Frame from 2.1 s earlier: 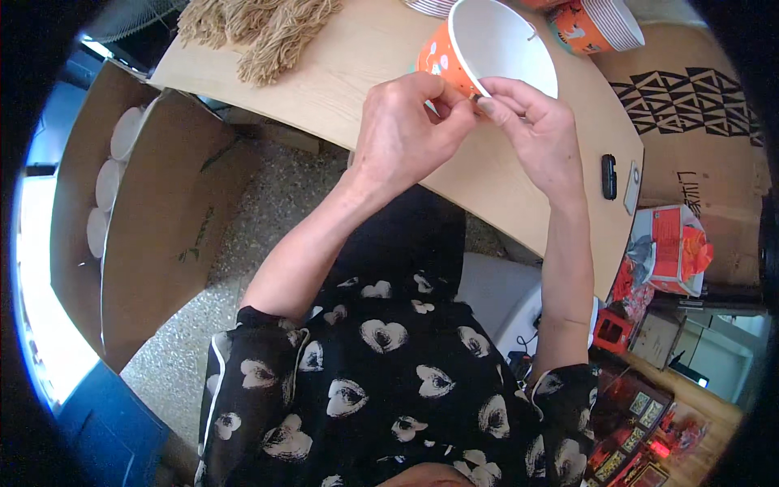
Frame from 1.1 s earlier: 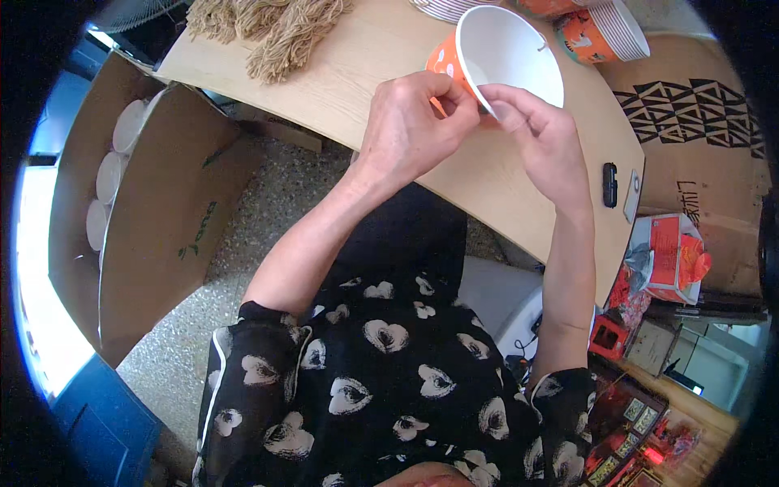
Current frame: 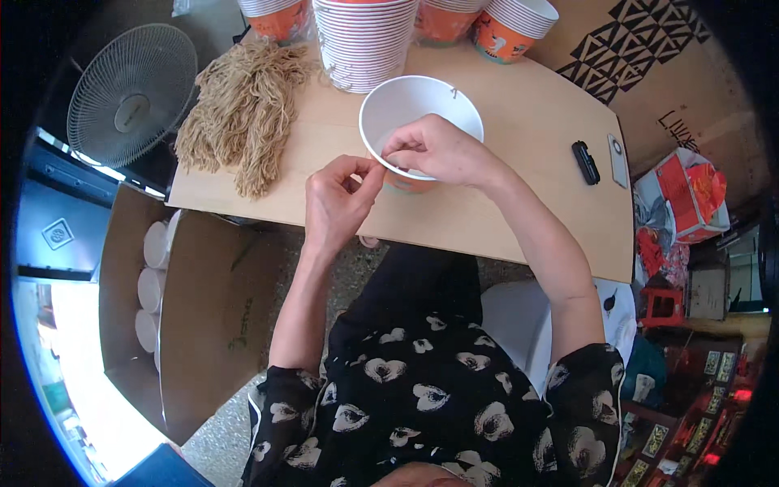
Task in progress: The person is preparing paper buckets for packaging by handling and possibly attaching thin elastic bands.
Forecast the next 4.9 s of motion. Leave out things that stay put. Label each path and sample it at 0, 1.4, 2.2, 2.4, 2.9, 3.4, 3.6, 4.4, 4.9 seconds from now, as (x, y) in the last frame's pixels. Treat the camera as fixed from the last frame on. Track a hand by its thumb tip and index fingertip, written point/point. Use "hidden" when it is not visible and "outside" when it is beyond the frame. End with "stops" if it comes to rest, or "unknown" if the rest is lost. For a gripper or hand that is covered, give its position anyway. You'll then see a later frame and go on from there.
orange paper bucket with white inside: (421, 128) (417, 140) (414, 138) (414, 137) (420, 139) (426, 149) (428, 146) (424, 139) (431, 139)
tan twine string: (385, 167) (404, 122) (422, 139) (424, 142) (425, 146) (423, 153) (425, 152) (440, 147) (423, 146)
left hand: (379, 170)/(375, 172) (427, 93)/(429, 90) (415, 136)/(422, 151) (420, 147)/(419, 155) (420, 152)/(421, 160) (415, 160)/(431, 165) (416, 162)/(433, 165) (420, 161)/(431, 158) (415, 159)/(414, 140)
right hand: (395, 159)/(386, 158) (411, 162)/(415, 163) (440, 135)/(435, 136) (441, 123)/(436, 140) (428, 138)/(442, 160) (439, 133)/(436, 141) (443, 134)/(436, 147) (456, 137)/(448, 133) (433, 134)/(423, 138)

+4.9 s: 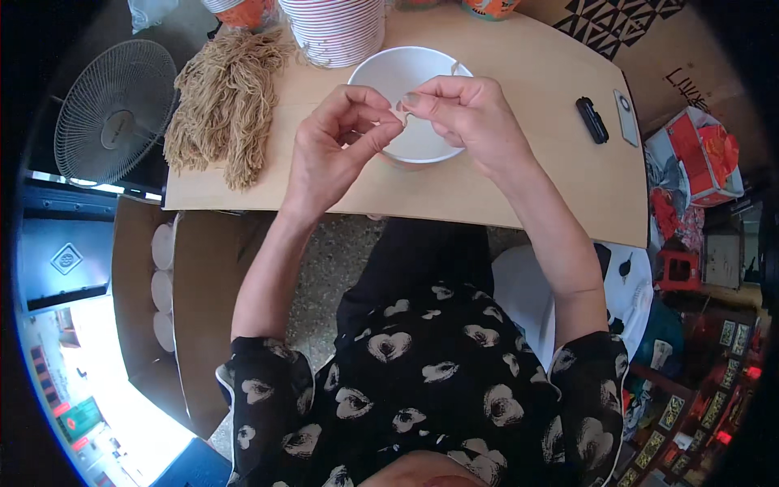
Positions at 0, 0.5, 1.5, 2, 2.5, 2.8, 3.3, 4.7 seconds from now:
left hand: (396, 129)/(392, 108) (393, 129)/(385, 103) (379, 126)/(388, 129) (378, 119)/(387, 123) (377, 123)/(387, 126) (379, 123)/(388, 125) (389, 118)/(393, 117) (388, 120)/(394, 119)
right hand: (411, 100)/(403, 105) (399, 112)/(403, 125) (415, 77)/(399, 69) (402, 137)/(398, 114) (402, 137)/(402, 119) (401, 134)/(403, 123) (410, 125)/(409, 122) (427, 104)/(414, 110)

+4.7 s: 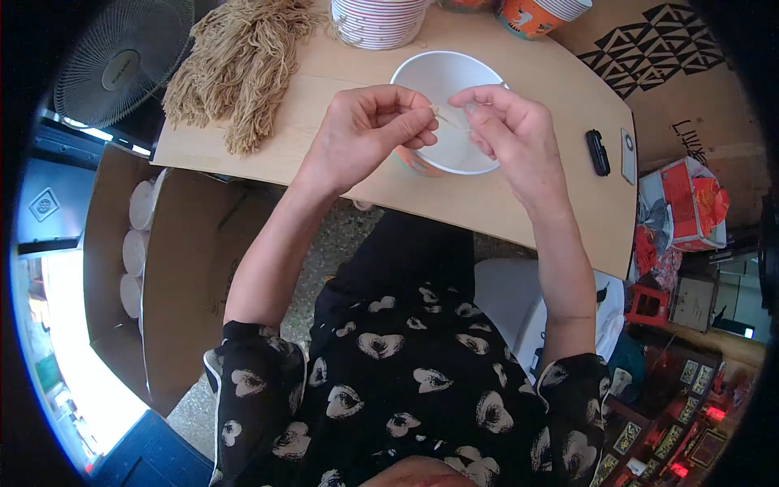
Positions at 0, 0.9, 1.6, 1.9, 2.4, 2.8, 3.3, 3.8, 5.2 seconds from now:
orange paper bucket with white inside: (448, 113) (453, 120) (459, 123) (458, 124) (454, 124) (453, 119) (455, 120) (459, 118) (457, 98)
tan twine string: (443, 114) (440, 124) (446, 131) (443, 127) (449, 124) (458, 120) (455, 106) (470, 111) (494, 75)
left hand: (427, 114)/(429, 114) (431, 126)/(433, 118) (429, 128)/(430, 118) (434, 131)/(434, 123) (432, 130)/(435, 125) (435, 126)/(438, 115) (446, 111)/(448, 114) (415, 147)/(414, 140) (401, 149)/(413, 146)
right hand: (469, 107)/(451, 109) (449, 126)/(445, 125) (464, 120)/(449, 123) (454, 126)/(447, 127) (464, 115)/(456, 118) (475, 104)/(469, 105) (469, 116)/(468, 111) (520, 86)/(515, 89) (484, 79)/(489, 63)

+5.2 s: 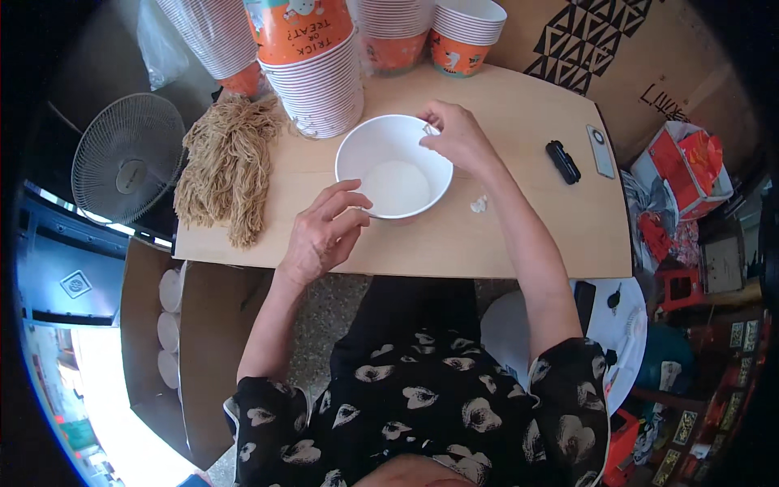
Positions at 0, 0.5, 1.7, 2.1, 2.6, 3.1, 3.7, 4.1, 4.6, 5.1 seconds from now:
orange paper bucket with white inside: (394, 166) (392, 167) outside outside (291, 12) (298, 18) stops
tan twine string: (430, 129) (426, 127) (358, 19) (340, 47) hidden hidden hidden hidden hidden hidden
short stack of orange paper buckets: (465, 37) (465, 37) (465, 37) (465, 37) (465, 37) (467, 37) (420, 82) (410, 81) (399, 79) (405, 84)
orange paper bucket with white inside: hidden hidden hidden hidden hidden (467, 19) (425, 107) (419, 111) (410, 113) (417, 121)
left hand: (355, 224)/(361, 220) (350, 215)/(367, 200) outside outside outside (308, 179)/(311, 168) (391, 117)/(376, 109) (377, 116)/(368, 115) (373, 118)/(367, 119) (382, 125)/(373, 120)
right hand: (418, 137)/(421, 120) (430, 136)/(424, 139) outside outside outside (468, 57)/(469, 50) (415, 151)/(410, 136) (456, 122)/(470, 125) (451, 111)/(460, 116) (455, 114)/(464, 119)

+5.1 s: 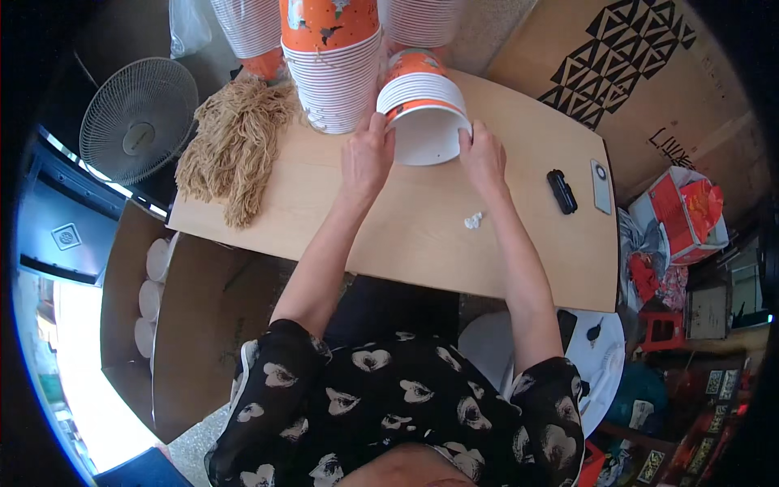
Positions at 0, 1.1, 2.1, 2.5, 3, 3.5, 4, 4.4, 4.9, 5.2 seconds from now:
orange paper bucket with white inside: (426, 131) (382, 187) (381, 198) stops
tan twine string: hidden hidden (338, 260) (400, 317) (440, 310) (464, 313) (488, 315) (439, 310) (419, 303) (418, 304)
left hand: (391, 130)/(383, 124) (272, 163)/(266, 166) (343, 315)/(341, 312) (342, 321)/(341, 321) (378, 325)/(380, 318) (416, 332)/(424, 328) (424, 336)/(425, 331) (385, 302)/(391, 297) (417, 315)/(423, 294) (407, 306)/(408, 301)
right hand: (464, 130)/(472, 136) (438, 194)/(442, 181) (365, 327)/(351, 305) (460, 320)/(455, 320) (507, 282)/(504, 279) (596, 336)/(589, 339) (526, 311)/(525, 312) (444, 311)/(449, 307) (424, 309)/(424, 297) (424, 307)/(424, 297)

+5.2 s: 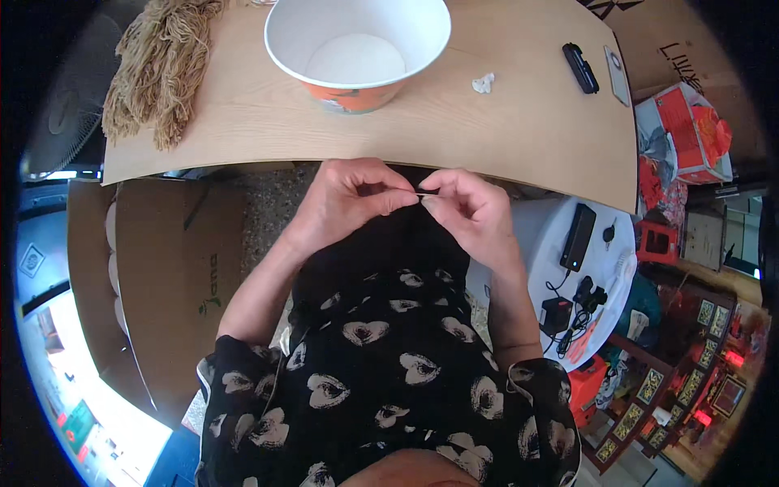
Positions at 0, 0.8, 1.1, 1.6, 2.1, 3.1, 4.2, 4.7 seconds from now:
orange paper bucket with white inside: (358, 49) (358, 49) (358, 49) (337, 42) stops
tan twine string: (422, 195) (406, 178) (401, 172) (418, 115) (406, 106) (405, 109) (403, 104) (406, 96)
left hand: (408, 198)/(408, 192) (403, 166)/(392, 194) (370, 157)/(362, 158) (362, 103)/(360, 95) (364, 105)/(362, 94) (378, 85)/(387, 70) (379, 75)/(388, 70) (380, 87)/(390, 79)
right hand: (432, 199)/(430, 185) (419, 185)/(415, 172) (420, 179)/(419, 170) (418, 120)/(421, 115) (403, 110)/(406, 105) (401, 115)/(403, 111) (401, 109)/(403, 105) (404, 103)/(404, 91)

